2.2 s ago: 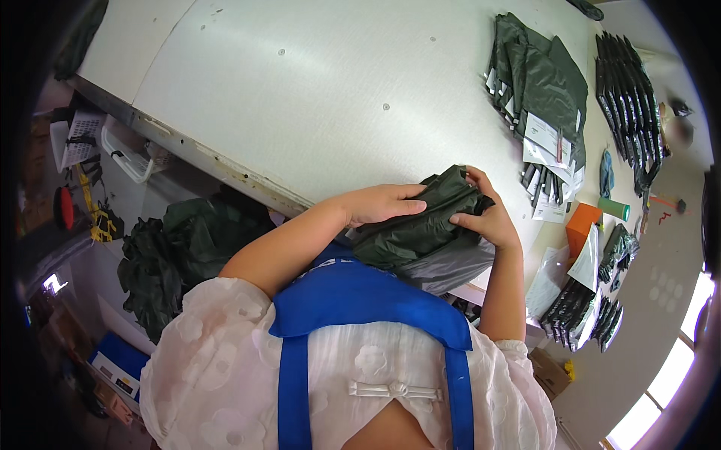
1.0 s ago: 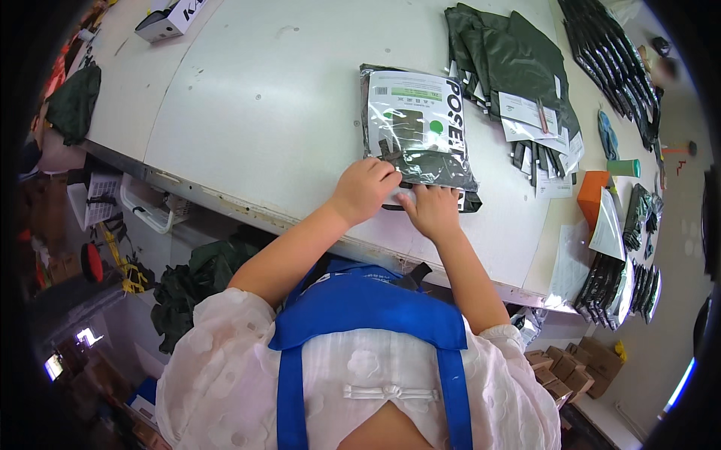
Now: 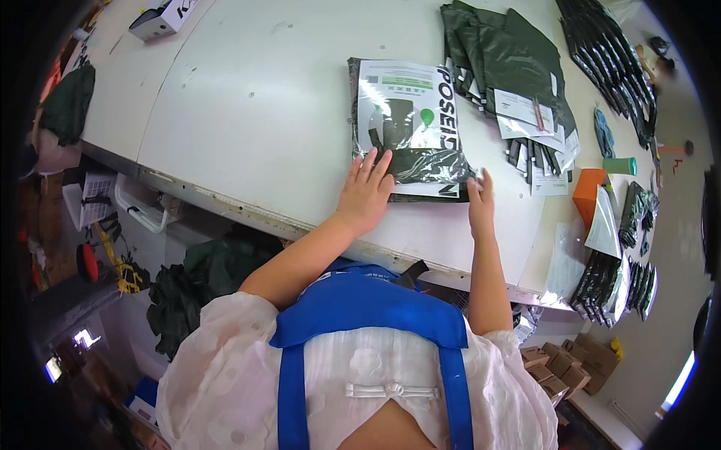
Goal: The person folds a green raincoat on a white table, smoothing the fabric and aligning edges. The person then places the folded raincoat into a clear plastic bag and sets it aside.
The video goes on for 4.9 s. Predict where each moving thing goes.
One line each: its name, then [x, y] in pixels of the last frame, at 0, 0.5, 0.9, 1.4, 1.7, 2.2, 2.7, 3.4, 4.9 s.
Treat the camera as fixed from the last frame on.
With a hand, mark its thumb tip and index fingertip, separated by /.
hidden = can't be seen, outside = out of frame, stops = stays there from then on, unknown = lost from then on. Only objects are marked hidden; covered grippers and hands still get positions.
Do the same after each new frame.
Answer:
folded green raincoat: hidden [453, 151] [390, 193] [407, 209] [402, 209] [398, 215] [405, 208] [396, 211] [415, 219]
green fabric pouch: hidden hidden [429, 243] [434, 249] [435, 247] [432, 256] [440, 246] [438, 247] [441, 227]
left hand: [384, 193]/[401, 173] [382, 190]/[399, 126] [371, 196]/[375, 185] [399, 197]/[406, 187] [387, 195]/[400, 198] [395, 219]/[399, 211] [389, 200]/[392, 199] [373, 188]/[370, 183] [383, 196]/[384, 185]
right hand: [469, 182]/[480, 168] [533, 188]/[534, 117] [410, 165]/[423, 147] [426, 181]/[423, 144] [434, 188]/[421, 143] [428, 202]/[418, 160] [436, 197]/[423, 152] [413, 184]/[405, 160] [432, 169]/[435, 155]

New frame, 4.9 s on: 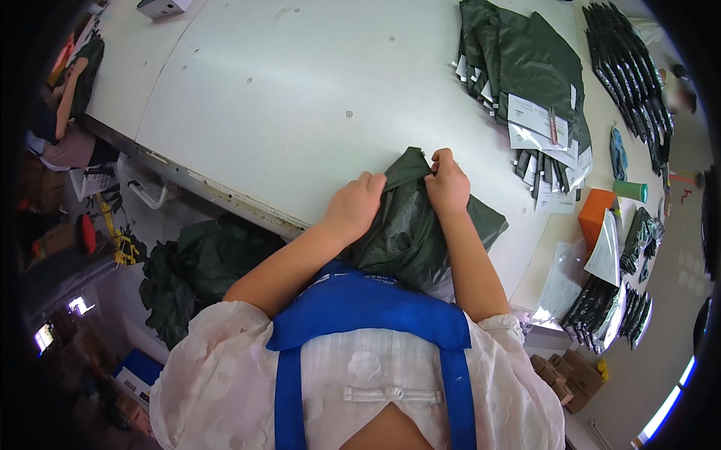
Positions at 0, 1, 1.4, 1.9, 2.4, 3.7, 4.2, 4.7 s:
folded green raincoat: [408, 225] [415, 207] [416, 197] [401, 189] hidden hidden hidden hidden
green fabric pouch: [434, 236] [450, 214] [444, 208] [439, 200] [448, 208] [454, 217] stops
left hand: [377, 197]/[378, 186] [385, 214]/[380, 212] [383, 212]/[379, 205] [376, 202]/[376, 181] [420, 192]/[416, 187] [430, 196]/[425, 190] [417, 199]/[419, 191] [396, 243]/[387, 210]
right hand: [433, 174]/[437, 159] [407, 231]/[405, 208] [400, 229]/[394, 203] [385, 223]/[397, 180] [389, 215]/[401, 177] [429, 233]/[432, 230] [406, 243]/[410, 234] [433, 212]/[437, 209]

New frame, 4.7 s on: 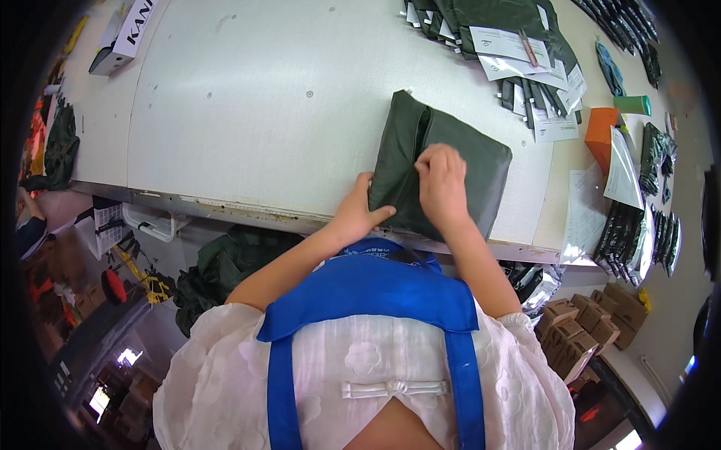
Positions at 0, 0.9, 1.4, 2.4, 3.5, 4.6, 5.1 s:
green fabric pouch: [442, 169] [503, 204] hidden hidden hidden hidden hidden
printed clear plastic bag: hidden hidden [629, 288] [646, 244] [646, 254] [662, 246] [676, 243]
stack of packaged raincoats: [624, 241] [624, 241] [624, 241] [629, 237] [631, 244] [642, 238] [656, 238]
left hand: [392, 209]/[376, 177] [443, 253]/[471, 192] [524, 292]/[558, 269] [536, 240]/[543, 202] [640, 253]/[630, 214] [603, 269]/[606, 255] [541, 243]/[541, 228]
right hand: [419, 167]/[421, 163] [514, 239]/[527, 212] [629, 337]/[632, 326] [617, 246]/[606, 266] [618, 281]/[605, 273] [627, 252]/[635, 261] [584, 233]/[596, 225]

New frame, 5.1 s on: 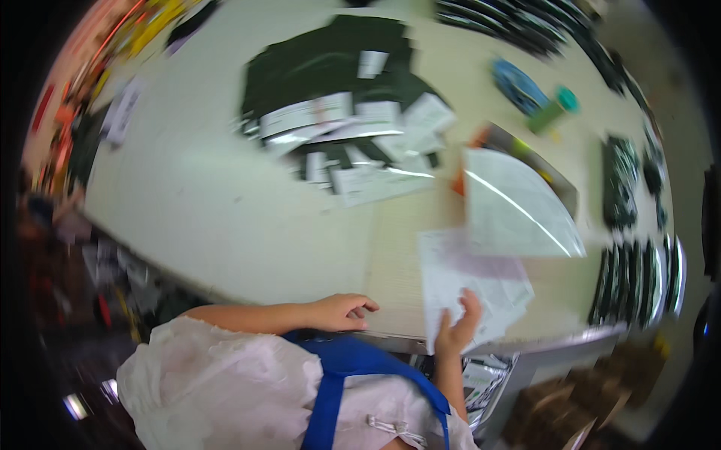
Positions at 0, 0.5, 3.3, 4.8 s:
large green raincoat: hidden [144, 336] [109, 132] [164, 197]
left hand: [366, 326]/[378, 310] [185, 305]/[168, 299] unknown
right hand: [452, 313]/[470, 300] [209, 267]/[198, 259] [226, 18]/outside [299, 227]/[317, 223]

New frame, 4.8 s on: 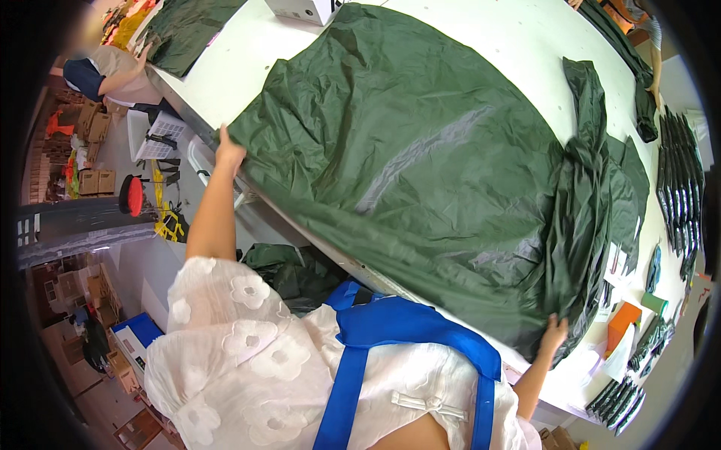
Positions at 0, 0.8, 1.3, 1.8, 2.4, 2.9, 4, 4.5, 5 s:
large green raincoat: [422, 180] [428, 181] [444, 175] [469, 185] [496, 225] [483, 208] [463, 209] [438, 202] [441, 209]
left hand: [241, 146]/[222, 123] [237, 171]/[223, 151] [353, 161]/[352, 128] [479, 289]/[499, 263] [456, 355]/[465, 329] [465, 351]/[464, 341] [333, 153]/[347, 155] [348, 196]/[342, 188] [306, 180]/[318, 182]
right hand: [554, 315]/[560, 315] [535, 364]/[541, 364] [526, 248]/[549, 238] [588, 284]/[591, 284] [500, 291]/[507, 269] [567, 319]/[570, 317] [520, 322]/[543, 321] [476, 333]/[483, 312] [472, 336]/[487, 319]

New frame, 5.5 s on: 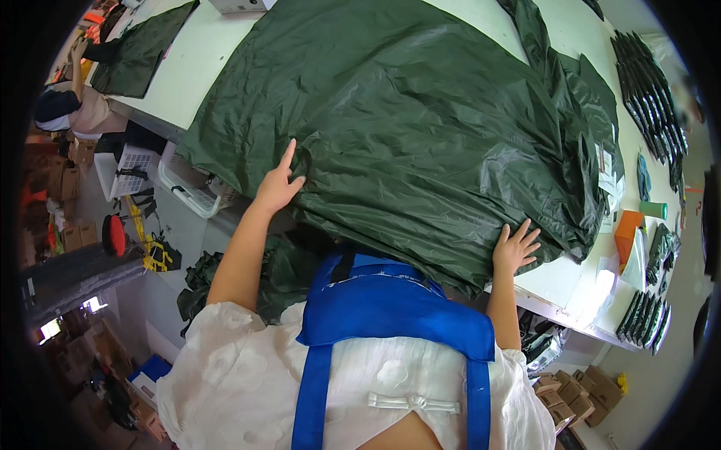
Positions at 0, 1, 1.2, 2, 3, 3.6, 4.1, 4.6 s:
large green raincoat: [394, 141] [383, 151] [388, 149] [446, 151] [378, 140] [438, 154] [467, 154] [477, 148]
left hand: [303, 174]/[297, 153] [216, 170]/[217, 166] [194, 148]/[199, 145] [373, 142]/[377, 113] [209, 154]/[206, 153] [345, 102]/[349, 70] [510, 174]/[522, 152] [538, 174]/[548, 156]
right hand: [507, 226]/[530, 220] [485, 297]/[480, 280] [515, 301]/[517, 286] [552, 271]/[556, 271] [496, 227]/[508, 209] [565, 173]/[572, 165] [616, 108]/[612, 107] [525, 140]/[510, 123]

